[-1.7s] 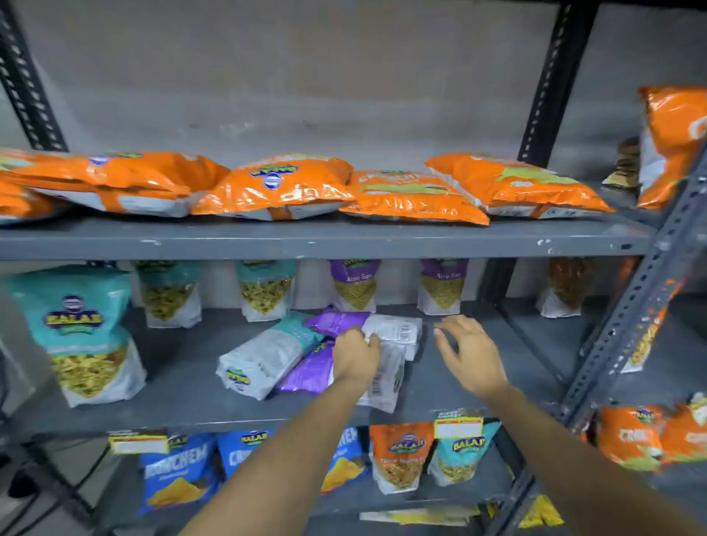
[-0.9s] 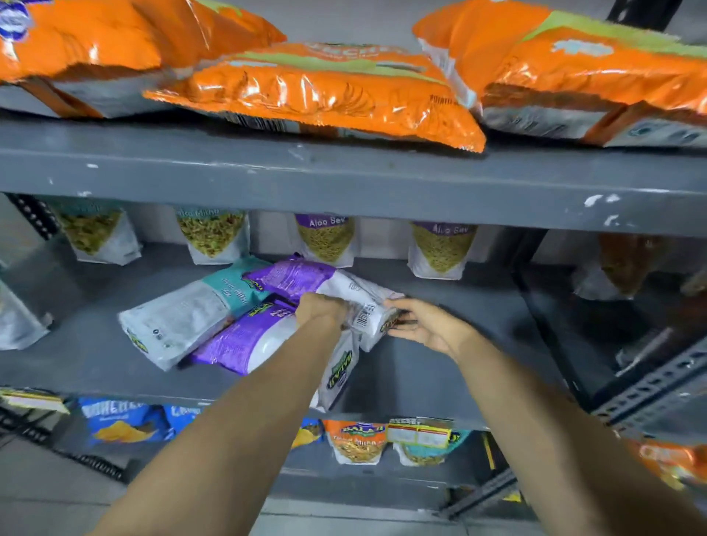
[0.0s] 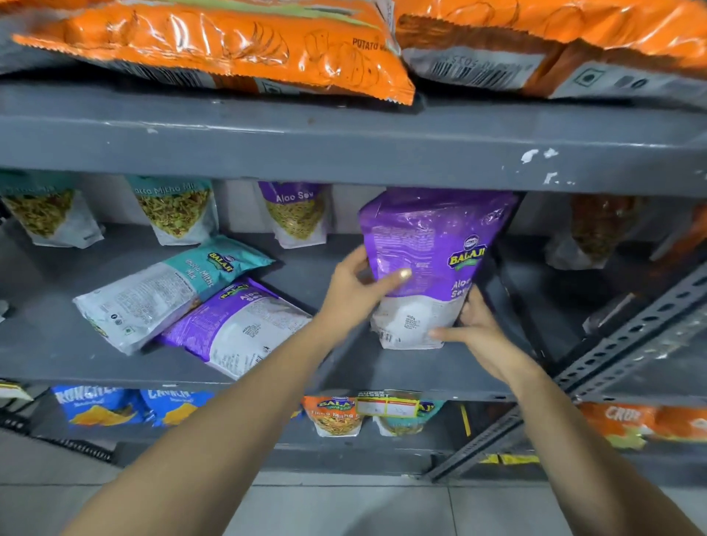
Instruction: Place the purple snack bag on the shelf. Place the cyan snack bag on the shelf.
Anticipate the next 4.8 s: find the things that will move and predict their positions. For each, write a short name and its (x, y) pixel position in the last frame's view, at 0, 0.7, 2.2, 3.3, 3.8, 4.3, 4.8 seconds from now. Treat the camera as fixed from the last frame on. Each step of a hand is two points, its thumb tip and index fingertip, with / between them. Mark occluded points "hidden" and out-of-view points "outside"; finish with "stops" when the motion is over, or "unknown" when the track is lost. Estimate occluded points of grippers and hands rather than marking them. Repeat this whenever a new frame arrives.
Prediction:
purple and white Aloo Sev snack bag: (429, 263) (450, 275) (454, 297) stops
purple and white Aloo Sev snack bag: (245, 328) (245, 328) (245, 328) (305, 254) (275, 269) (284, 266) (262, 262)
left hand: (404, 276)/(398, 257) (422, 364)/(404, 317) (263, 315)/(245, 314) (249, 283)/(247, 268) (279, 315)/(249, 281) (250, 268)/(256, 249) (228, 216)/(221, 200)
right hand: (427, 340)/(440, 286) (460, 323)/(457, 299) (366, 292)/(372, 278) (300, 317)/(304, 285) (288, 317)/(288, 289) (275, 304)/(300, 269) (300, 225)/(316, 213)

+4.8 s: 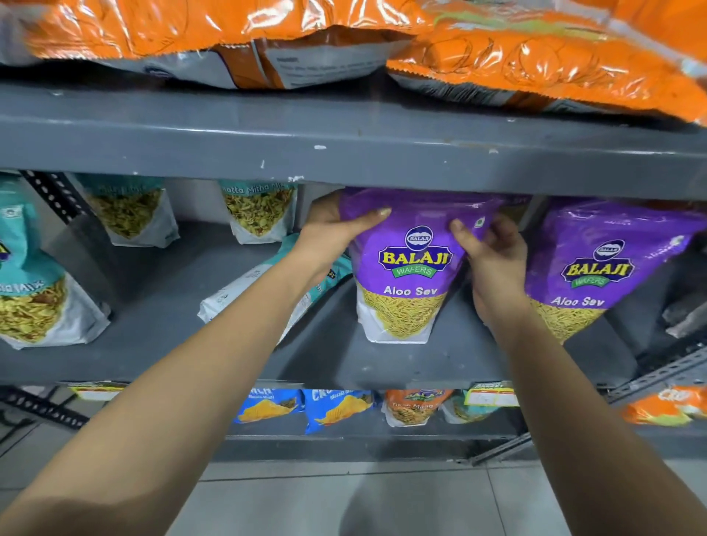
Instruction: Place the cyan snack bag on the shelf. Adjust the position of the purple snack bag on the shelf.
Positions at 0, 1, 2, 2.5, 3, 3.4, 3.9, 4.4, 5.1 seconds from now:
purple and white Aloo Sev snack bag: (412, 263) (398, 255) (398, 255) (398, 255) (398, 255) (398, 255) (398, 255) (398, 255) (401, 263)
cyan and white Khatta Mitha snack bag: (252, 290) (262, 283) (254, 254) (233, 252) (226, 249) (238, 247) (216, 252) (207, 259) (207, 259)
left hand: (383, 219)/(381, 204) (233, 319)/(233, 312) (233, 281)/(233, 261) (217, 251)/(221, 236) (189, 204)/(187, 190) (216, 279)/(206, 251) (214, 320)/(200, 291) (257, 348)/(232, 365) (392, 316)/(365, 302)
right hand: (451, 227)/(473, 216) (266, 307)/(273, 291) (268, 306)/(289, 259) (239, 290)/(260, 246) (259, 207)/(257, 199) (259, 294)/(275, 258) (233, 328)/(249, 284) (354, 332)/(373, 358) (402, 338)/(408, 301)

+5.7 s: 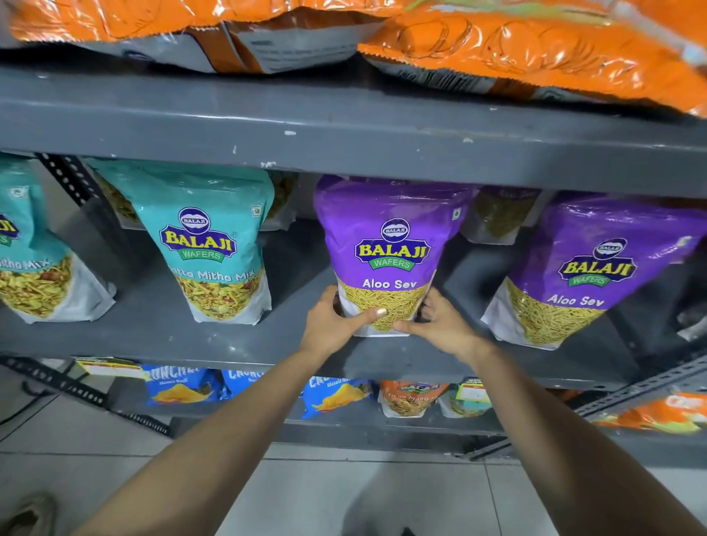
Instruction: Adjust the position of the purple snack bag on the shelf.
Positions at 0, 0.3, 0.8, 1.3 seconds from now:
purple and white Aloo Sev snack bag: (588, 271) (588, 271) (562, 274) (556, 264)
left hand: (380, 308)/(352, 290) (374, 327)/(343, 333) (538, 337)/(492, 293) (552, 328)/(503, 298)
right hand: (392, 329)/(403, 291) (436, 333)/(449, 305) (543, 349)/(574, 309) (551, 338)/(562, 294)

